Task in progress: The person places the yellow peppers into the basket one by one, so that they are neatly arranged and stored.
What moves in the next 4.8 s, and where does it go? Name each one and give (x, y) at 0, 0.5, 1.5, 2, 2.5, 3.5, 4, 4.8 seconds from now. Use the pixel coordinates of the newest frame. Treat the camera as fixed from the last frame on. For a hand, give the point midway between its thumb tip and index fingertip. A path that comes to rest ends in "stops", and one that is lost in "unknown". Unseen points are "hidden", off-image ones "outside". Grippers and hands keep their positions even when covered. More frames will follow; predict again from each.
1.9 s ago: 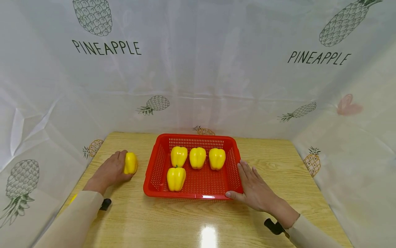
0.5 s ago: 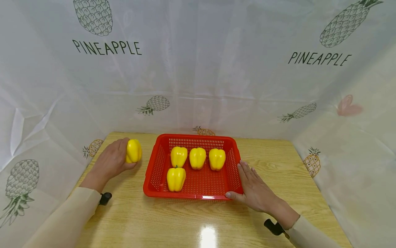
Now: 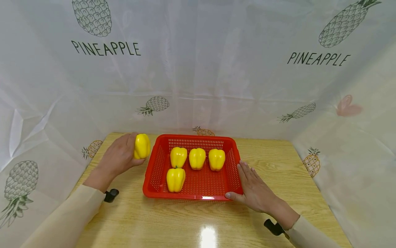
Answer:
yellow bell pepper: (142, 146) (153, 147) (185, 161) (194, 168) (198, 173) (199, 179) stops
left hand: (139, 148) (151, 148) (185, 162) (196, 171) (200, 175) (200, 183) stops

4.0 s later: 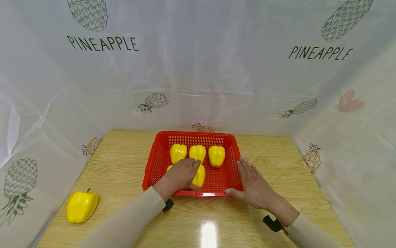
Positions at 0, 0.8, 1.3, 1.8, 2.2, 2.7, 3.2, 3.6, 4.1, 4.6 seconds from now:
yellow bell pepper: (82, 207) (82, 207) (82, 207) (82, 207) (82, 207) (82, 207) (82, 207) (82, 207) (86, 201) (96, 188)
left hand: (201, 179) (200, 179) (201, 179) (202, 176) (194, 171) (152, 165) (108, 181) (90, 194) (86, 201) (97, 189)

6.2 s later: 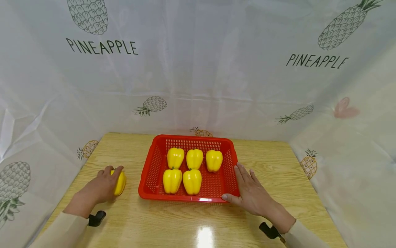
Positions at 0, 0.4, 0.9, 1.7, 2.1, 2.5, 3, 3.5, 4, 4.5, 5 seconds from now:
yellow bell pepper: (119, 182) (121, 178) (124, 164) (129, 154) (136, 152) (145, 149) (156, 147) (175, 153) (195, 160) (212, 168) (219, 178)
left hand: (117, 185) (119, 180) (124, 165) (126, 156) (134, 153) (145, 150) (156, 148) (176, 153) (197, 161) (213, 170) (221, 180)

